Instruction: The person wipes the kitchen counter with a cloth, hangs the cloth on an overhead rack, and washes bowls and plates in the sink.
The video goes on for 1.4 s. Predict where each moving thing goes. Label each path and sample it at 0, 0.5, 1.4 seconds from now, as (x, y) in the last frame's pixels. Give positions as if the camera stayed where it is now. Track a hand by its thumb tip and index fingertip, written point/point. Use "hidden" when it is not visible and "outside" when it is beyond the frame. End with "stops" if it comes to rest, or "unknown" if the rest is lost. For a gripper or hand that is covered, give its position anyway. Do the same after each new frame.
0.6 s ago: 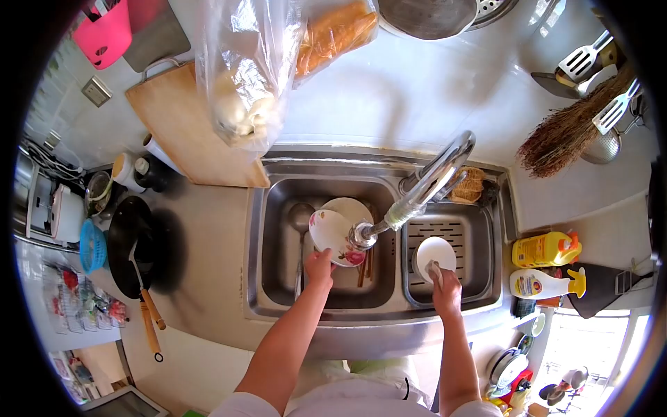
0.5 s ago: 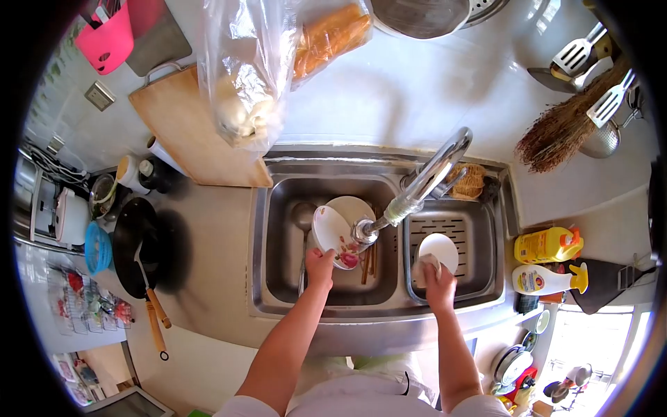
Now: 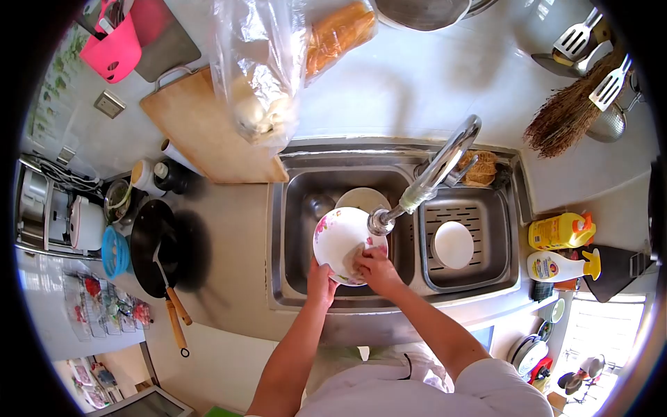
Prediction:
white dish with pink floral rim: (348, 245) (344, 242) (334, 239)
left hand: (332, 267)/(329, 246) (330, 267)/(326, 241) (305, 242)/(317, 242)
right hand: (360, 265)/(355, 256) (357, 255)/(357, 250) (351, 280)/(341, 271)

